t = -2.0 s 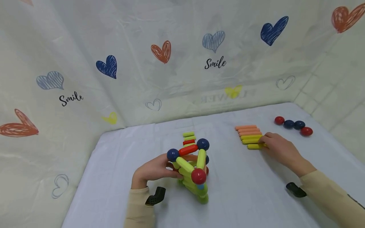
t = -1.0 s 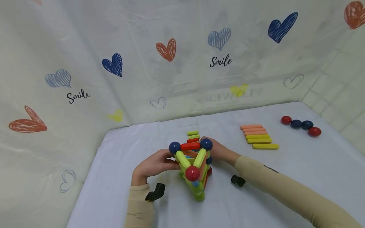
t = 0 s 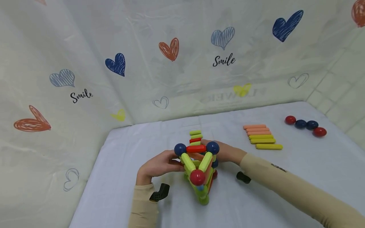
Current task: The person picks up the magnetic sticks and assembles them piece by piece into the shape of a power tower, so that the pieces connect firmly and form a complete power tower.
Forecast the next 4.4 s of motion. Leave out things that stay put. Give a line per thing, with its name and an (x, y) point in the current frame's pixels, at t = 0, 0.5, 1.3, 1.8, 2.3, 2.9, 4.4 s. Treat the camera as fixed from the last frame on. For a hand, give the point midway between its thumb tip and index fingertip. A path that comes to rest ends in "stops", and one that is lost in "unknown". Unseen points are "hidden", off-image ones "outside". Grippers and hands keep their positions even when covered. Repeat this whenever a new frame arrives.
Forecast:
magnetic stick and ball tower: (199, 171) (199, 171) (199, 171) (199, 171) (200, 171) (206, 173) (211, 171)
short blue stick: hidden (218, 129) (214, 138) (214, 138) (215, 139) (226, 144) (232, 147)
short blue stick: hidden hidden hidden hidden hidden (190, 130) (195, 136)
left hand: (192, 165) (192, 165) (193, 165) (192, 165) (193, 165) (200, 165) (203, 161)
right hand: (209, 155) (222, 135) (210, 136) unknown

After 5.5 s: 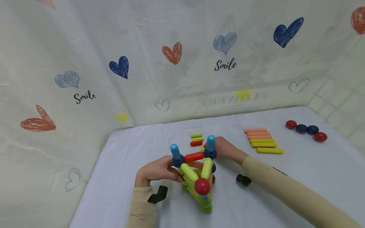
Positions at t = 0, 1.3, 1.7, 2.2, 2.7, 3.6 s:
magnetic stick and ball tower: (198, 177) (197, 178) (196, 178) (196, 178) (198, 178) (217, 178)
short blue stick: (211, 143) (211, 143) (210, 143) (210, 143) (214, 144) (236, 146)
short blue stick: (175, 151) (175, 151) (175, 151) (175, 151) (178, 149) (198, 150)
short lime green stick: (204, 149) (204, 176) (201, 176) (201, 176) (202, 177) (224, 180)
left hand: (190, 174) (194, 177) (193, 177) (194, 177) (195, 175) (210, 176)
right hand: (211, 150) (213, 173) (209, 175) (207, 175) (209, 176) (332, 131)

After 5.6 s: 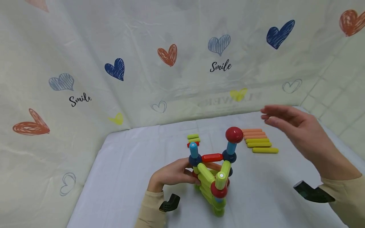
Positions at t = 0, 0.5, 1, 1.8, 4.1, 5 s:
magnetic stick and ball tower: (213, 177) (215, 177) (219, 175) (234, 160) (233, 163) (227, 166)
short blue stick: (232, 148) (234, 148) (236, 143) (237, 122) (219, 130) (208, 144)
short blue stick: (194, 150) (196, 150) (200, 147) (217, 143) (229, 160) (241, 166)
short lime green stick: (221, 181) (222, 180) (229, 175) (258, 149) (256, 139) (240, 134)
red magnetic ball: (234, 135) (237, 135) (240, 129) (240, 110) (221, 116) (207, 130)
dark blue magnetic ball: (305, 129) (305, 129) (305, 122) (284, 127) (262, 122) (244, 119)
dark blue magnetic ball: (295, 128) (295, 128) (295, 128) hidden (296, 132) (265, 138)
left hand: (207, 176) (209, 175) (212, 172) (230, 166) (224, 138) (217, 154)
right hand: (272, 115) (312, 121) (312, 120) (276, 129) (297, 133) (273, 136)

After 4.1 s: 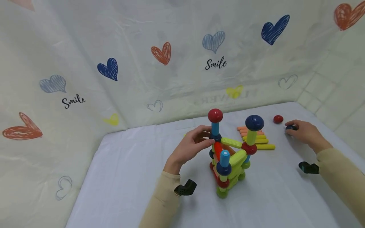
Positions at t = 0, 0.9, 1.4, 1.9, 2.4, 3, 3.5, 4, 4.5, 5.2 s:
magnetic stick and ball tower: (229, 162) (223, 165) stops
short blue stick: (215, 129) (203, 143) stops
short blue stick: (225, 158) (237, 165) (240, 168) stops
short lime green stick: (252, 137) (236, 133) (236, 133) (236, 133) (236, 133) (236, 133) (236, 133) (234, 133) hidden hidden
red magnetic ball: (215, 116) (201, 130) (202, 132) stops
dark blue magnetic ball: (254, 123) (236, 119) stops
dark blue magnetic ball: (291, 128) (260, 137) (245, 154) stops
long yellow stick: (264, 147) (264, 147) (264, 147) (264, 147) (264, 147) (260, 159) (255, 155) (242, 146) (237, 144) (237, 144)
left hand: (220, 137) (213, 153) (214, 155) (210, 153) stops
right hand: (293, 129) (268, 135) (250, 153) (263, 138) (269, 143) (265, 161) (262, 153) (247, 147) (245, 147) (262, 136)

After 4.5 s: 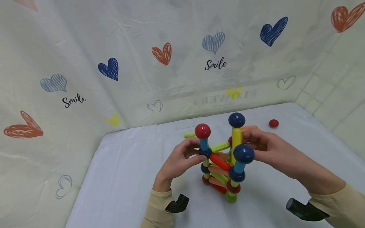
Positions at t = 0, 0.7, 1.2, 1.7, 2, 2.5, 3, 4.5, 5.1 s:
magnetic stick and ball tower: (222, 165) (223, 164) (223, 164) (224, 157) (223, 153) (222, 152) (215, 151) stops
short blue stick: (204, 144) (204, 144) (204, 144) (206, 151) (222, 153) (225, 151) (226, 153) stops
short blue stick: (240, 167) (239, 167) (240, 167) (245, 146) (241, 127) (240, 124) (228, 122) hidden hidden
short lime green stick: hidden hidden hidden (217, 125) (207, 126) (206, 126) (198, 133) stops
red magnetic ball: (202, 131) (203, 132) (202, 132) (204, 139) (223, 140) (226, 138) (228, 140) stops
dark blue magnetic ball: (237, 120) (237, 120) (236, 120) (217, 113) (207, 115) (205, 115) (197, 122) stops
dark blue magnetic ball: (244, 154) (243, 154) (244, 154) (248, 133) (243, 114) (241, 111) (228, 109) (231, 111) (231, 111)
long yellow stick: (237, 142) (237, 142) (237, 140) (230, 134) (225, 126) (224, 125) (216, 127) stops
long yellow stick: (255, 141) (255, 141) (255, 141) (255, 141) (255, 141) (253, 142) (258, 149) (233, 127) (233, 126)
left hand: (210, 152) (210, 153) (211, 153) (210, 159) (214, 161) (207, 135) (205, 140) stops
right hand: (244, 146) (260, 136) (246, 184) (237, 180) (240, 167) (258, 147) (263, 151) (239, 135) (234, 183)

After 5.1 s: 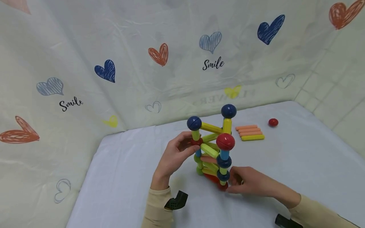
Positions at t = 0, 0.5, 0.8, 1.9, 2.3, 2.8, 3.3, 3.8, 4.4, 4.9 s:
short blue stick: (225, 155) (231, 144) (232, 128) (222, 120) (221, 120) (220, 120) (220, 120) (220, 120) hidden hidden
short blue stick: hidden (214, 120) (198, 122) (191, 130) stops
short lime green stick: (196, 135) (195, 140) (211, 149) (219, 148) stops
red magnetic ball: (225, 142) (234, 132) (235, 114) (223, 108) (222, 107) (226, 108) (227, 109) (227, 109) (222, 108) (222, 108)
dark blue magnetic ball: (194, 124) (194, 128) (211, 137) (220, 135) stops
dark blue magnetic ball: (229, 111) (215, 106) (198, 110) (189, 117) stops
long yellow stick: (212, 128) (207, 128) (202, 133) (204, 137) stops
long yellow stick: (227, 128) (222, 128) (215, 124) (206, 124) stops
long yellow stick: (253, 137) (253, 137) (253, 137) (252, 147) (236, 141) (224, 130) (222, 126) stops
left hand: (204, 142) (204, 148) (208, 159) (197, 138) stops
right hand: (233, 184) (231, 178) (234, 166) (258, 150) (241, 140) (229, 134) (227, 134) (239, 112) (234, 108) (250, 102)

